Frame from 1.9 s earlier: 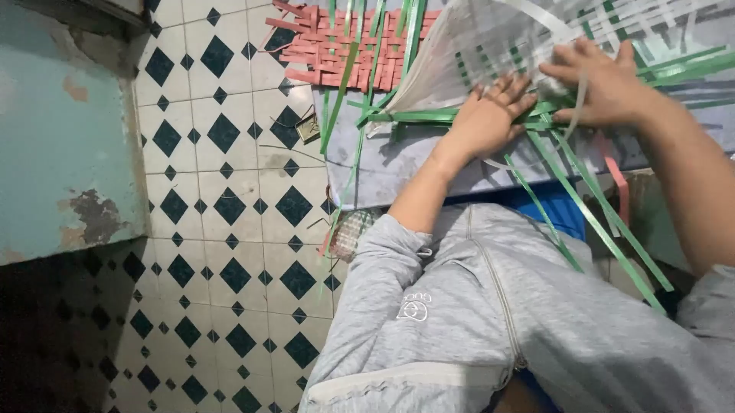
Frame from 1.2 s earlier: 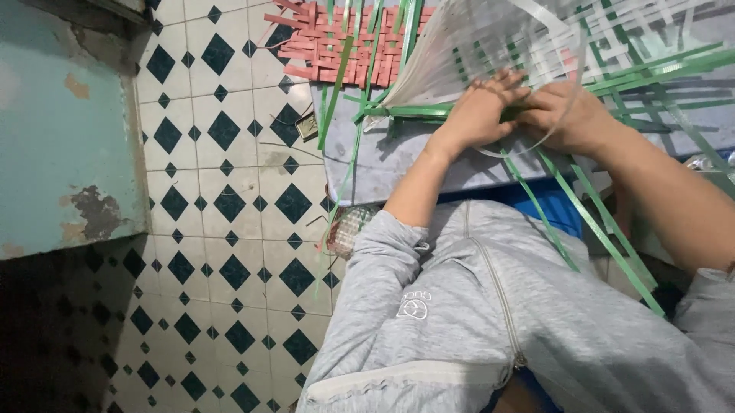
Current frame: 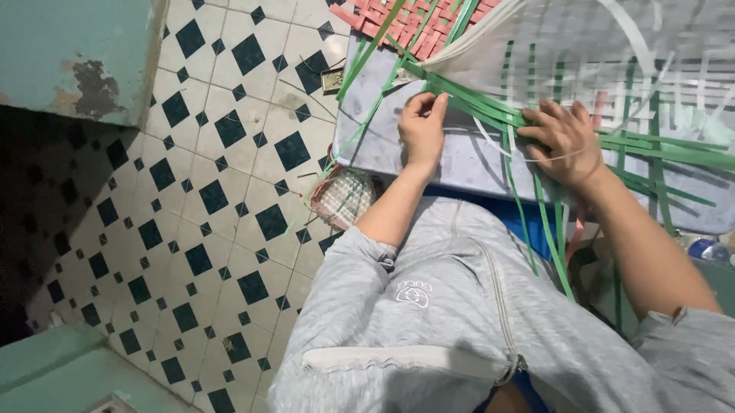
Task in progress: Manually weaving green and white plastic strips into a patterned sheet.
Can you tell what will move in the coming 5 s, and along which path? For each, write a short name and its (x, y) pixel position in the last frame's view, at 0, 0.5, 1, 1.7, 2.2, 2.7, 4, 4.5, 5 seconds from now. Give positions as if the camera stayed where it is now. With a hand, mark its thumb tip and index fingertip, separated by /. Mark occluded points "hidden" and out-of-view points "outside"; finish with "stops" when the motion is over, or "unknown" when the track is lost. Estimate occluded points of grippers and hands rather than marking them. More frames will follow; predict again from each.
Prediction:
green and white woven plastic strip sheet: (580, 78) (577, 79) (568, 76) (572, 65) (580, 57) (574, 57) (574, 58) (573, 61) (571, 63)
left hand: (442, 97)/(438, 99) (441, 91)/(434, 96) (443, 86)/(439, 88) (421, 73)/(408, 41) (430, 55)/(432, 33) (432, 35)/(424, 23) (430, 43)/(437, 32) (423, 47)/(434, 29) (416, 59)/(431, 41)
right hand: (526, 144)/(520, 131) (522, 150)/(519, 130) (473, 124)/(468, 92) (474, 88)/(458, 74) (476, 101)/(459, 88) (497, 92)/(477, 79) (488, 92)/(460, 78) (478, 85)/(449, 76) (471, 79)/(444, 76)

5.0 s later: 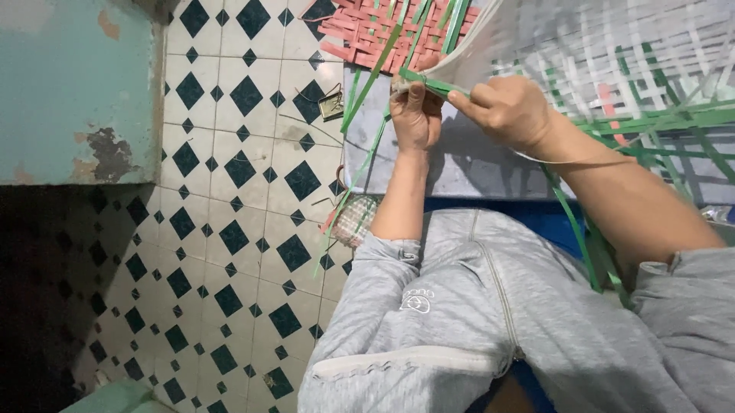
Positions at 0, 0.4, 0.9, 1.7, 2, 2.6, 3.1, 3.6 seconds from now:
green and white woven plastic strip sheet: (574, 63) (586, 66) (576, 70) (577, 78) (571, 83) (568, 89) (572, 84) (574, 57)
left hand: (417, 84)/(429, 64) (432, 89)/(444, 74) (420, 87)/(434, 63) (399, 94)/(401, 78) (419, 91)/(408, 78) (430, 98)/(413, 84) (433, 98)/(425, 106) (418, 107)/(413, 108)
right hand: (474, 93)/(448, 96) (459, 94)/(436, 93) (484, 110)/(472, 108) (553, 148)/(535, 138) (538, 148)/(540, 135) (538, 143)/(534, 139) (536, 144)/(531, 136) (543, 136)/(544, 131)

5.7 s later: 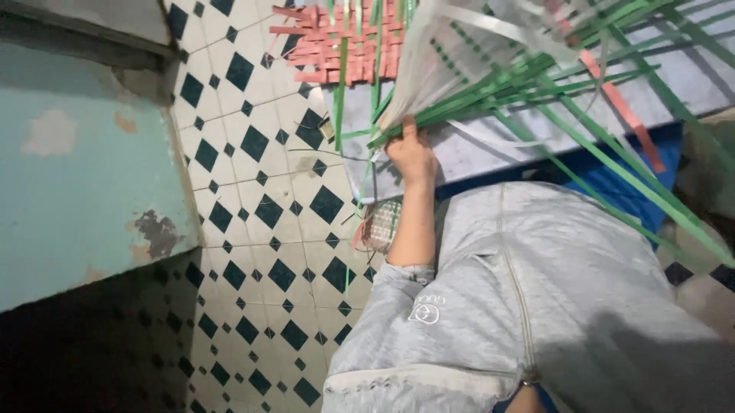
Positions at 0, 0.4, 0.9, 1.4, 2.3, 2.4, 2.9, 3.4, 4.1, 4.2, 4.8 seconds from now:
green and white woven plastic strip sheet: (511, 46) (508, 48) (502, 40) (509, 37) (515, 34) (515, 35) (519, 25) (519, 25) (519, 30) stops
left hand: (410, 121)/(409, 127) (402, 119)/(402, 127) (405, 123)/(391, 121) (467, 90)/(475, 75) (476, 118)/(476, 81) (477, 118)/(477, 83) stops
right hand: (640, 177)/(644, 185) (570, 140)/(567, 125) (522, 121)/(524, 84) (524, 113)/(516, 103) (526, 114)/(517, 107) (527, 115)/(527, 111) (533, 122)/(516, 108) (529, 118)/(511, 105) stops

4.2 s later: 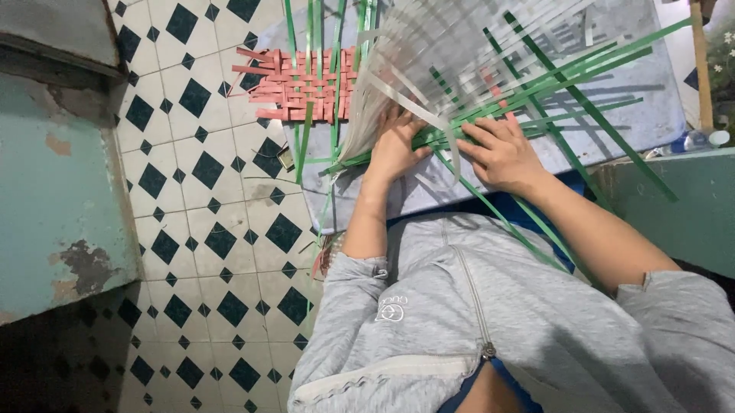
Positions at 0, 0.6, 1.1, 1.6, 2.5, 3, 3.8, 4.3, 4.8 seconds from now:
green and white woven plastic strip sheet: (462, 83) (461, 84) (460, 86) (460, 88) (461, 86) (461, 86) (457, 93) (457, 100) (465, 97)
left hand: (431, 151)/(427, 122) (434, 152)/(428, 122) (423, 145)/(429, 123) (408, 136)/(425, 127) (409, 137)/(424, 132) (412, 137)/(424, 131) (445, 149)/(436, 111) stops
right hand: (472, 155)/(457, 146) (471, 155)/(455, 146) (474, 154)/(459, 146) (471, 155)/(459, 147) (468, 156)/(466, 154) (470, 157)/(468, 154) (462, 150)/(461, 142) (479, 137)/(482, 149) (502, 136)/(491, 117)

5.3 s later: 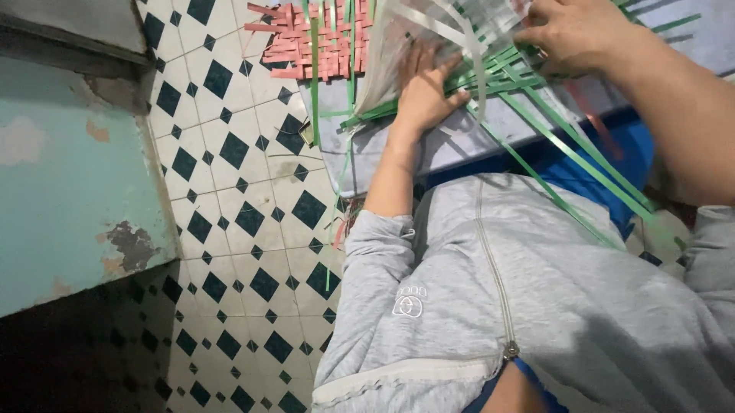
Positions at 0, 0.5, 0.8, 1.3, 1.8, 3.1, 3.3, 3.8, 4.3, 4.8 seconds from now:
green and white woven plastic strip sheet: (477, 34) (481, 30) (484, 29) (482, 26) (482, 25) (483, 18) (483, 25) (486, 21) (482, 18) (482, 10)
left hand: (471, 95)/(461, 55) (474, 98)/(463, 61) (475, 100)/(461, 54) (475, 97)/(463, 52) (474, 99)/(461, 54) (507, 71)/(508, 26) (506, 71)/(508, 28) (505, 80)/(508, 30) (503, 71)/(510, 26) (496, 71)/(512, 26)
right hand: (549, 72)/(513, 31) (541, 54)/(514, 28) (544, 57)/(531, 41) (544, 55)/(530, 36) (546, 60)/(533, 38) (552, 54)/(531, 19) (618, 31)/outside (599, 41)/outside (594, 36)/outside (602, 19)/outside

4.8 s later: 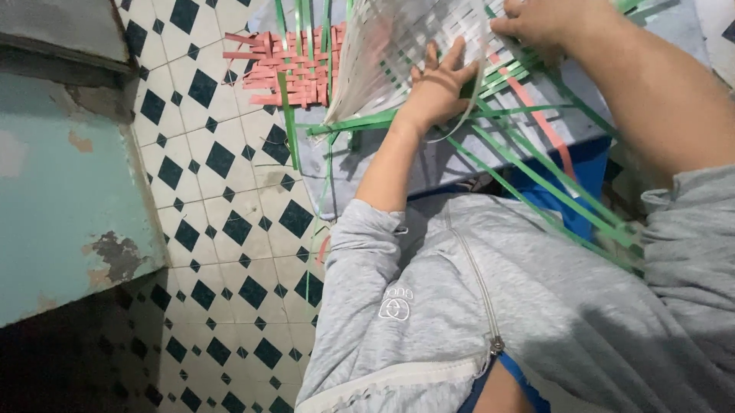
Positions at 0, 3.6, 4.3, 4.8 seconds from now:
left hand: (468, 103)/(481, 62) (467, 46)/(476, 31) (504, 97)/(489, 33) (503, 91)/(488, 35)
right hand: (566, 54)/(496, 16) (531, 76)/(503, 29) (521, 85)/(490, 14) (532, 81)/(496, 19)

